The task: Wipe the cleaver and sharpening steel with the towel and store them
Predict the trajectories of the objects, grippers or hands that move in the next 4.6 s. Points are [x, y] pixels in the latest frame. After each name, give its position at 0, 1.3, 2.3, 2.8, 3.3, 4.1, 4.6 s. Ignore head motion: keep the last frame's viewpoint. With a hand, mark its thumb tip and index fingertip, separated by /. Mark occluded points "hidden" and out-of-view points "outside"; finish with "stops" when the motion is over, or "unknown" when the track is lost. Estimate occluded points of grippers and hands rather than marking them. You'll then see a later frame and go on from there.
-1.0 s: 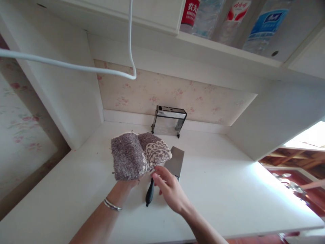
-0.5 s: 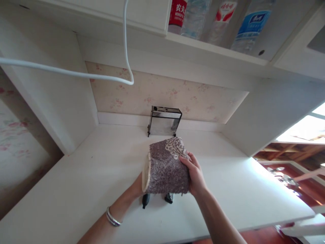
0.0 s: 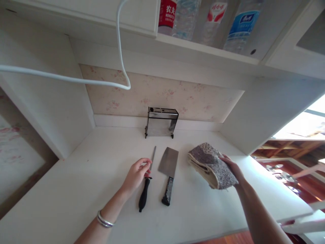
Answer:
steel cleaver with dark handle: [169, 172] [175, 163] [176, 99] [177, 98] [173, 102] [176, 108] [176, 109]
left hand: [151, 164]/[152, 163] [148, 163]/[149, 165] [146, 162]/[148, 165] [146, 162]/[148, 166] [146, 162]/[148, 166] [147, 163]/[150, 167] [146, 177]/[155, 178]
right hand: [220, 158]/[218, 153] [179, 179]/[175, 171] [180, 81]/[182, 89] [179, 81]/[182, 88] [173, 90]/[175, 92] [172, 109]/[174, 110] [173, 153]/[172, 155]

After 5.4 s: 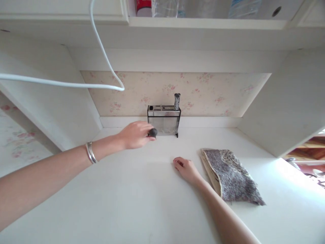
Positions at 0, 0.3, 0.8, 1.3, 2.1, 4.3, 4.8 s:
black-handled sharpening steel: [153, 133] [153, 91] [159, 78] [165, 83] [164, 103] [208, 102] [208, 102]
black-framed metal knife holder: [164, 121] [164, 121] [164, 121] [164, 121] [164, 121] hidden [201, 121]
left hand: [153, 138]/[154, 136] [157, 89]/[151, 89] [164, 68]/[156, 73] [168, 83]/[163, 83] [168, 106]/[162, 106] unknown

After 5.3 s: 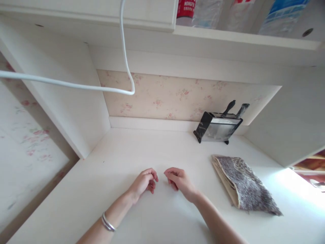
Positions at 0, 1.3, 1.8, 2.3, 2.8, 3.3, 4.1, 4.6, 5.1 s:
left hand: [154, 179]/[156, 178] [157, 181]/[161, 177] [156, 184]/[161, 179] [156, 184]/[161, 182] [156, 185]/[161, 183] [156, 185]/[161, 184] [155, 185]/[160, 184] [156, 185]/[162, 187] [156, 185]/[162, 189]
right hand: [167, 172]/[165, 176] [158, 181]/[156, 182] [158, 183]/[155, 185] [159, 183]/[157, 191] [158, 187]/[156, 195] [158, 187]/[156, 196] [158, 188]/[155, 195] [159, 191]/[156, 195] [161, 193]/[156, 195]

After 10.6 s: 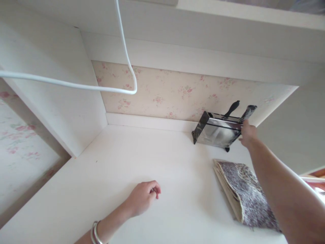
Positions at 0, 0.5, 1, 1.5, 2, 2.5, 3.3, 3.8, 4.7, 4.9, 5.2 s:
steel cleaver with dark handle: [246, 117] [246, 117] [246, 117] [246, 117] [246, 117] [246, 117] [181, 116] [179, 98] [184, 105] [137, 171] [109, 198]
black-handled sharpening steel: [230, 111] [230, 111] [230, 111] [230, 111] [171, 92] [156, 95] [79, 190] [68, 197] [54, 211] [47, 217] [47, 219]
left hand: [154, 194]/[160, 196] [153, 195]/[160, 196] [152, 195]/[158, 197] [165, 118]/[159, 110] [177, 87]/[173, 87] [152, 91]/[149, 84] [76, 213]/[81, 197] [70, 217]/[79, 203] [70, 214]/[76, 201] [67, 213]/[74, 202] [64, 212]/[72, 203]

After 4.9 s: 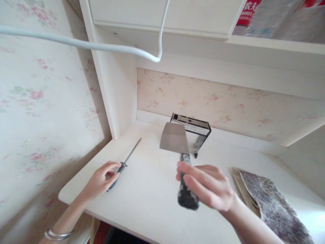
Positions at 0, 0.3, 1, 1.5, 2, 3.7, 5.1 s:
gray patterned towel: [269, 205] [269, 205] [269, 205] [269, 205] [269, 205] [262, 200] [170, 173]
steel cleaver with dark handle: [180, 149] [150, 168] [145, 169] stops
black-framed metal knife holder: [193, 134] [193, 134] [193, 134] [193, 134] [184, 130] [160, 118] [160, 118]
left hand: [118, 173]/[121, 168] [116, 172]/[120, 168] [109, 162]/[109, 161] [147, 137]/[150, 138] [169, 120]/[174, 119] [123, 135]/[123, 139] [125, 141]/[125, 145]
right hand: [185, 180]/[187, 179] [153, 193]/[143, 195] [148, 192]/[143, 193] [163, 173]/[155, 167] [204, 129]/[201, 125] [241, 190]/[242, 180] [135, 212]/[137, 195]

